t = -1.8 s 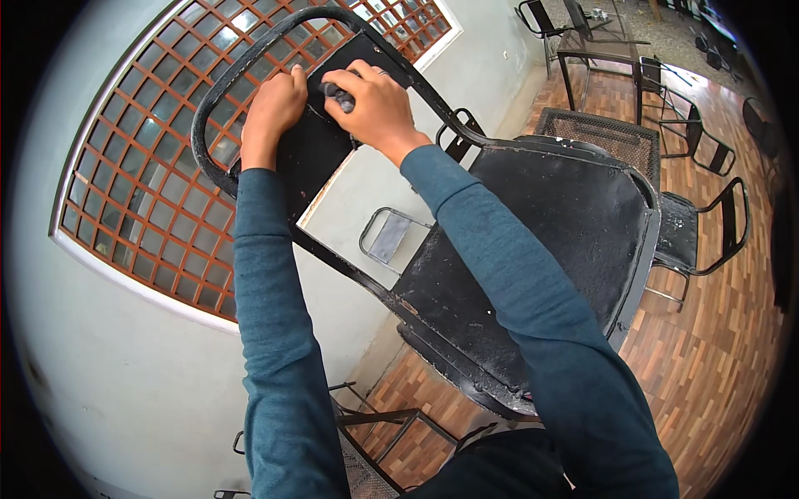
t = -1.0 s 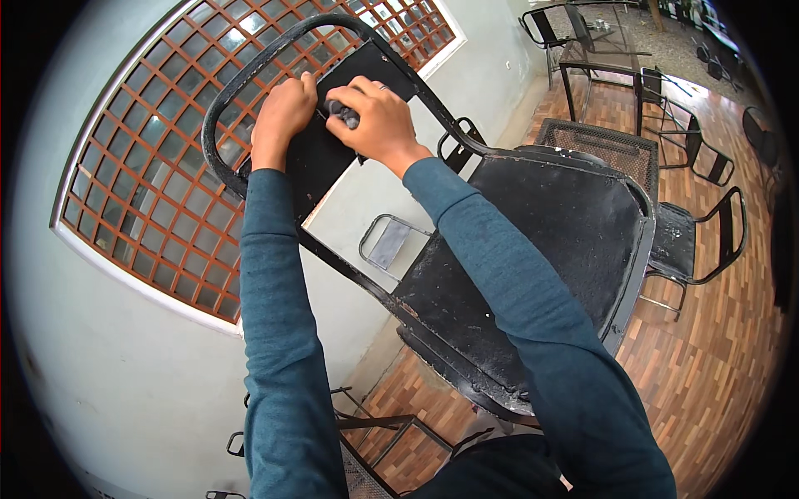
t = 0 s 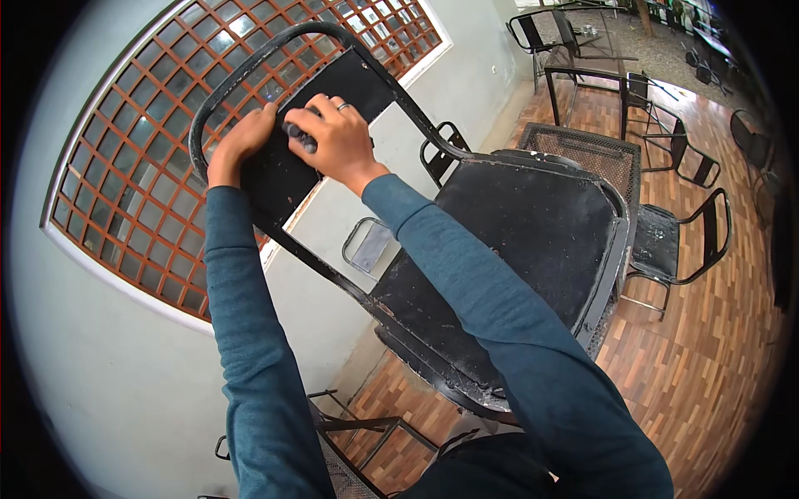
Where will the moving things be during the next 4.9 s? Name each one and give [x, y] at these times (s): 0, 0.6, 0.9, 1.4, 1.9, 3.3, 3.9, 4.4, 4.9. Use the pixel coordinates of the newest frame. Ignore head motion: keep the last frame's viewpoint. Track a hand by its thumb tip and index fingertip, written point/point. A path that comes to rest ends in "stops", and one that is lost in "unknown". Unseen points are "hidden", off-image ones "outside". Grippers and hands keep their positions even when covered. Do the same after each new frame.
black and white checkered cloth: [301, 136] [310, 122] [315, 121] [311, 119] [300, 116] [299, 136] [308, 125] [295, 129] [297, 127]
black metal chair: [502, 252] [489, 258] [481, 268] [474, 272] [472, 270] [469, 273] [463, 279] [457, 281] [471, 275]
left hand: [273, 104]/[270, 118] [274, 100]/[272, 116] [277, 99]/[274, 110] [277, 97]/[273, 109] [275, 99]/[273, 110] [280, 94]/[286, 99] [285, 94]/[287, 106] [285, 92]/[285, 103] [291, 90]/[293, 91]
right hand: [294, 138]/[291, 122] [304, 119]/[304, 103] [307, 113]/[309, 97] [306, 108]/[310, 88] [297, 110]/[303, 92] [300, 117]/[301, 100] [312, 107]/[318, 90] [299, 111]/[304, 95] [300, 110]/[304, 93]

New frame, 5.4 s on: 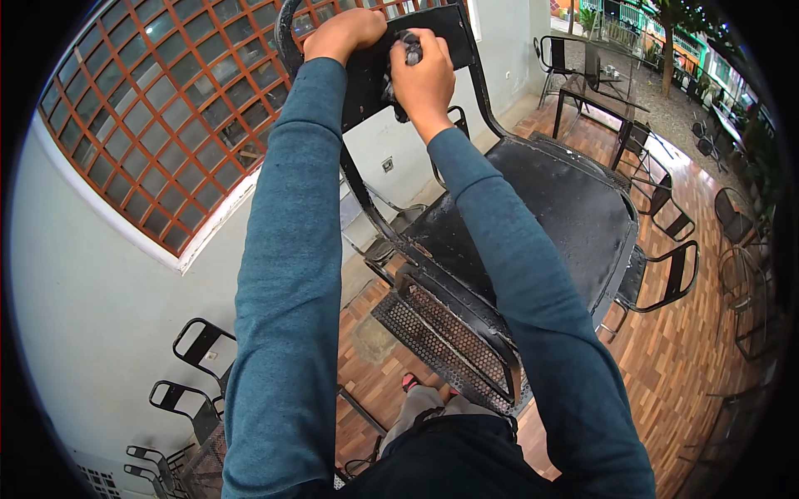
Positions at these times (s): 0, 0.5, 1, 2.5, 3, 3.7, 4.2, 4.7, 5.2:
black and white checkered cloth: [407, 54] [392, 71] [417, 128] [484, 355] [491, 361] stops
black metal chair: [517, 233] [516, 229] [522, 227] [527, 234] [527, 234] [527, 234] [527, 234] [506, 229] [485, 235]
left hand: [367, 14]/[354, 24] [372, 12]/[361, 20] [388, 11]/[364, 24] [430, 345]/[426, 357] [461, 311]/[457, 326] [556, 252]/[531, 266] [566, 226]/[538, 221] [470, 215]/[434, 214] [421, 228]/[357, 247]
right hand: [395, 45]/[405, 35] [385, 58]/[394, 47] [404, 102]/[412, 87] [468, 360]/[482, 338] [445, 358]/[455, 343] [564, 250]/[561, 230] [574, 230]/[565, 211] [508, 171]/[504, 149] [480, 153]/[482, 127]

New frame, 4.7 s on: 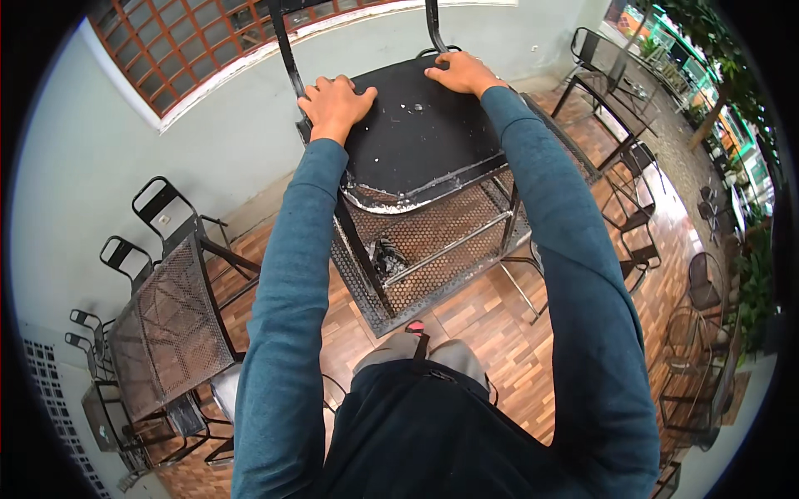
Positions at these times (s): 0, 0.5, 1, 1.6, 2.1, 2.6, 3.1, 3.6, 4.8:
black metal chair: [412, 122] [398, 129] [406, 124] [496, 137] [542, 225] [493, 335] [473, 361] [480, 349] [485, 349]
left hand: [371, 92]/[346, 88] [331, 96]/[281, 102] [340, 87]/[296, 107] [441, 50]/[397, 44] [534, 108]/[511, 76] [554, 261]/[570, 214] [538, 347]/[570, 320] [527, 356]/[550, 346] [531, 351]/[546, 340]
right hand: [426, 72]/[436, 59] [416, 60]/[435, 47] [432, 54]/[456, 49] [572, 80]/[593, 91] [644, 207]/[667, 231] [566, 378]/[566, 399] [498, 423]/[491, 426] [475, 398]/[464, 400] [484, 391]/[475, 390]

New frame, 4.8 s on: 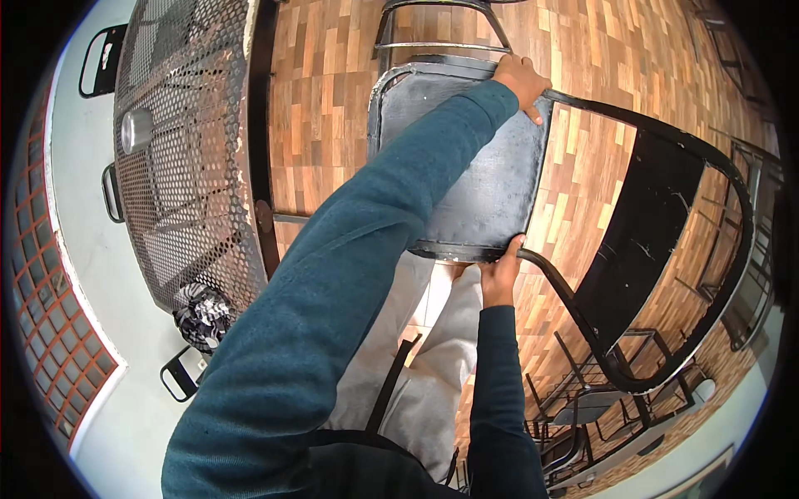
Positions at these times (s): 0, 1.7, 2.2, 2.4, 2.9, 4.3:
black metal chair: [474, 168] [391, 151] [405, 149] [429, 142] [431, 136] [423, 142]
left hand: [537, 124]/[544, 87] [342, 146]/[313, 154] [368, 146]/[329, 147] [387, 142]/[348, 137] [386, 142]/[348, 135] [219, 353]/[221, 345]
right hand: [523, 233]/[512, 229] [417, 212]/[412, 220] [449, 136]/[481, 122] [471, 132]/[501, 121] [478, 139]/[505, 125] [225, 326]/[237, 312]

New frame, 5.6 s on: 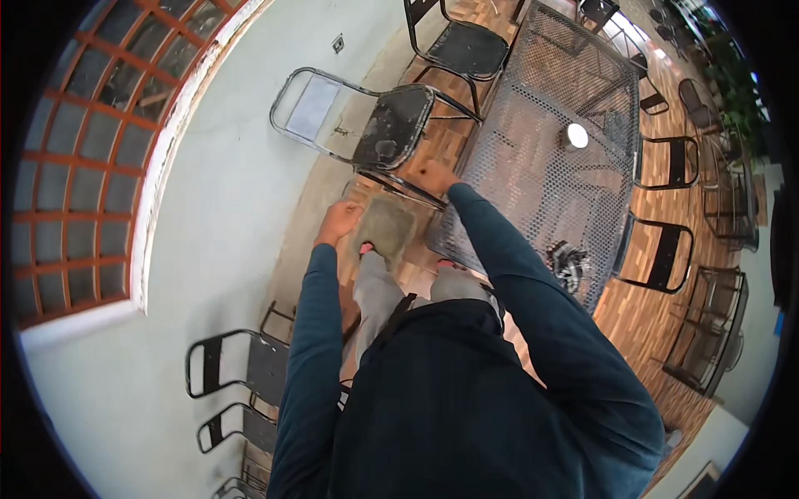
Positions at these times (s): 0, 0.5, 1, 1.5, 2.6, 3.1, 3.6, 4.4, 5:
black metal chair with chipped seat: [390, 127] [390, 127] [397, 132] [395, 133] [378, 119] [384, 96] [378, 72] [441, 48] [608, 161]
left hand: [359, 208]/[361, 210] [362, 158]/[358, 161] [387, 133]/[371, 133] [389, 125]/[381, 130] [362, 102]/[348, 109] [364, 77]/[340, 82] [358, 51]/[331, 59] [410, 20]/[361, 17] [604, 140]/[563, 108]
right hand: [413, 175]/[417, 176] [406, 149]/[409, 157] [423, 119]/[443, 114] [428, 112]/[445, 127] [423, 88]/[437, 101] [435, 66]/[451, 78] [441, 34]/[456, 44] [590, 26]/[570, 41] [692, 181]/[674, 185]

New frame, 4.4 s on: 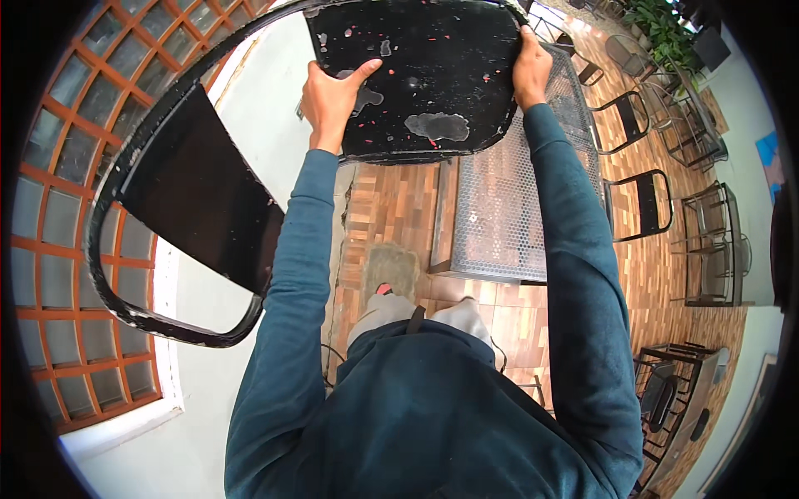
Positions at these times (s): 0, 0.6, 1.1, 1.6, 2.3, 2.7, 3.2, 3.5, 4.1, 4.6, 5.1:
black and white checkered cloth: [572, 244] [572, 244] [572, 244] [572, 244] [572, 244] [558, 247] [608, 125] [556, 119] [531, 131] [464, 119] [447, 101]
black metal chair with chipped seat: [412, 85] [574, 138] [580, 145] [573, 158] [568, 164] [566, 157] stops
left hand: [383, 65]/[336, 72] [564, 121]/[523, 107] [564, 138]/[533, 121] [557, 151]/[529, 132] [554, 157]/[529, 140] [546, 193]/[531, 191] [599, 112]/[577, 102] [545, 103]/[522, 92] [524, 115]/[485, 104] [467, 103]/[469, 94] [455, 95]/[457, 96]
right hand: [527, 30]/[512, 47] [646, 124]/[633, 135] [642, 139]/[632, 148] [634, 155]/[618, 154] [617, 173]/[617, 169] [554, 244]/[551, 223] [597, 119]/[604, 95] [545, 112]/[551, 87] [524, 128]/[527, 111] [482, 108]/[495, 84] [481, 93]/[492, 93]

